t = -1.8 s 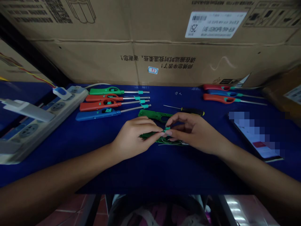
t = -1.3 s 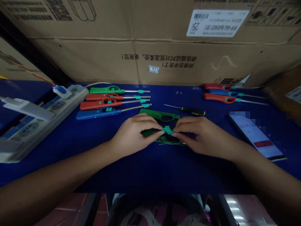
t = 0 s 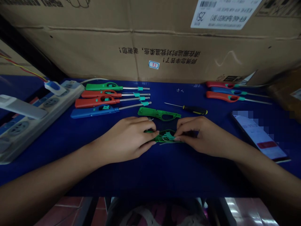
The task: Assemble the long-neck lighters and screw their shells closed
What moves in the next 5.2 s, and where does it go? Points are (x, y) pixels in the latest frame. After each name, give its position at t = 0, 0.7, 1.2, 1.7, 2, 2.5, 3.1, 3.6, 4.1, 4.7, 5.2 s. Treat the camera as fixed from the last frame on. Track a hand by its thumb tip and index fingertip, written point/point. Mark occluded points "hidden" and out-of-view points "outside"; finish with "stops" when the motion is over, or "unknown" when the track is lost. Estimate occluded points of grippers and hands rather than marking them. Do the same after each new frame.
left hand: (155, 141)/(159, 135) (155, 142)/(158, 137) (155, 141)/(157, 137) (155, 142)/(157, 138) (154, 142)/(157, 138) (154, 142)/(156, 139) (154, 142)/(158, 139) (155, 142)/(160, 139) (155, 143)/(170, 136) (154, 142)/(167, 129) (158, 144)/(167, 136)
right hand: (176, 137)/(175, 144) (175, 136)/(176, 144) (176, 136)/(176, 143) (177, 138)/(177, 145) (177, 138)/(177, 145) (176, 140)/(177, 146) (176, 140)/(174, 146) (176, 143)/(175, 142) (174, 139)/(175, 136) (177, 142)/(176, 133) (174, 143)/(174, 142)

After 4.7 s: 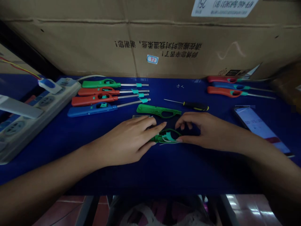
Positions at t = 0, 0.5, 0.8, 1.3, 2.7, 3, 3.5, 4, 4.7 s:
green lighter shell half with metal neck: (161, 137) (163, 135) (164, 134) (162, 132) (163, 135) (164, 134) (163, 136) (165, 139) (165, 142)
teal trigger with igniter wires: (168, 137) (166, 136) (166, 135) (166, 133) (169, 137) (169, 137) (170, 138) (171, 141) (171, 146)
left hand: (154, 140)/(167, 126) (157, 142)/(167, 134) (166, 138)/(165, 134) (161, 133)/(167, 128) (162, 136)/(170, 129) (163, 136)/(170, 130) (162, 129)/(168, 129) (164, 132)/(170, 131) (164, 135)/(171, 134)
right hand: (177, 139)/(176, 130) (174, 140)/(174, 139) (171, 142)/(170, 139) (168, 135)/(168, 133) (170, 138)/(173, 138) (170, 138)/(172, 138) (168, 139)/(170, 137) (167, 140)/(174, 140) (170, 146)/(175, 144)

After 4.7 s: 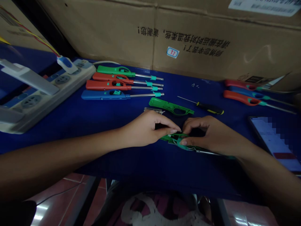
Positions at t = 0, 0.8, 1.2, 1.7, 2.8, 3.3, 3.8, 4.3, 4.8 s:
green lighter shell half with metal neck: (175, 138) (172, 129) (171, 128) (171, 127) (172, 126) (171, 126) (172, 123) (174, 121) (170, 122)
teal trigger with igniter wires: (181, 143) (178, 134) (177, 132) (175, 129) (181, 121) (178, 124) (179, 125) (180, 123) (173, 124)
left hand: (175, 131)/(182, 132) (174, 132)/(179, 128) (174, 131)/(178, 127) (174, 130)/(174, 127) (176, 122)/(181, 122) (175, 124)/(180, 122) (177, 124)/(177, 121) (177, 123)/(178, 119) (173, 124)/(171, 119)
right hand: (180, 143)/(185, 142) (183, 141)/(182, 133) (182, 138)/(183, 136) (180, 135)/(181, 134) (183, 125)/(179, 122) (183, 126)/(179, 129) (180, 133)/(183, 126) (187, 128)/(190, 119) (184, 126)/(180, 116)

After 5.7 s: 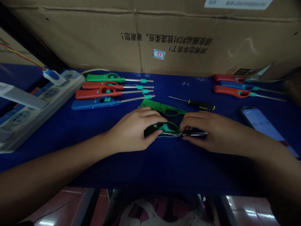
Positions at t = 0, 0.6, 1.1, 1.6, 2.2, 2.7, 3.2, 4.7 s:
teal trigger with igniter wires: (166, 127) (166, 127) (166, 127) (168, 129) (170, 129) (170, 129) stops
left hand: (160, 130)/(169, 123) (160, 128)/(169, 122) (161, 128)/(169, 123) (163, 131)/(171, 126) (165, 133)/(166, 133) (165, 134)/(168, 133) (165, 134)/(168, 134) (161, 138)/(170, 137)
right hand: (187, 137)/(183, 135) (188, 131)/(181, 129) (188, 129)/(185, 135) (184, 130)/(187, 134) (178, 133)/(178, 131) (179, 134)/(178, 136) (180, 134)/(177, 136) (179, 131)/(177, 134)

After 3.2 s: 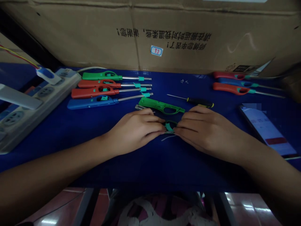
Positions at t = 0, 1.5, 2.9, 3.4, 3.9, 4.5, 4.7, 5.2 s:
small translucent gas tank: (142, 109) (142, 109) hidden (142, 112) (146, 121) (148, 124) (148, 126) (149, 129)
left hand: (164, 132)/(167, 132) (160, 137)/(168, 135) (156, 122)/(159, 122) (145, 115)/(148, 111) (154, 121)/(156, 118) (154, 125)/(157, 124) (154, 126)/(158, 124) (155, 131)/(161, 127)
right hand: (178, 132)/(176, 134) (177, 129)/(175, 132) (174, 139)/(170, 138) (175, 142)/(171, 142) (174, 140)/(168, 141) (175, 142)/(170, 142) (175, 140)/(172, 142) (172, 135)/(165, 136)

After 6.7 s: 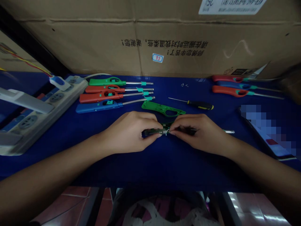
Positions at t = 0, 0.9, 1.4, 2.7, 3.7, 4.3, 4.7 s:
small translucent gas tank: (153, 132) (154, 133) (153, 130) (154, 131) (158, 127) stops
left hand: (158, 134)/(164, 132) (160, 134)/(165, 132) (158, 132)/(165, 130) (161, 133)/(168, 129) (157, 133)/(169, 130) stops
right hand: (172, 132)/(169, 134) (171, 132)/(167, 134) (172, 132)/(168, 133) (184, 128)/(181, 125) (184, 129)/(179, 132) (183, 130)/(179, 134) (182, 131)/(178, 134)

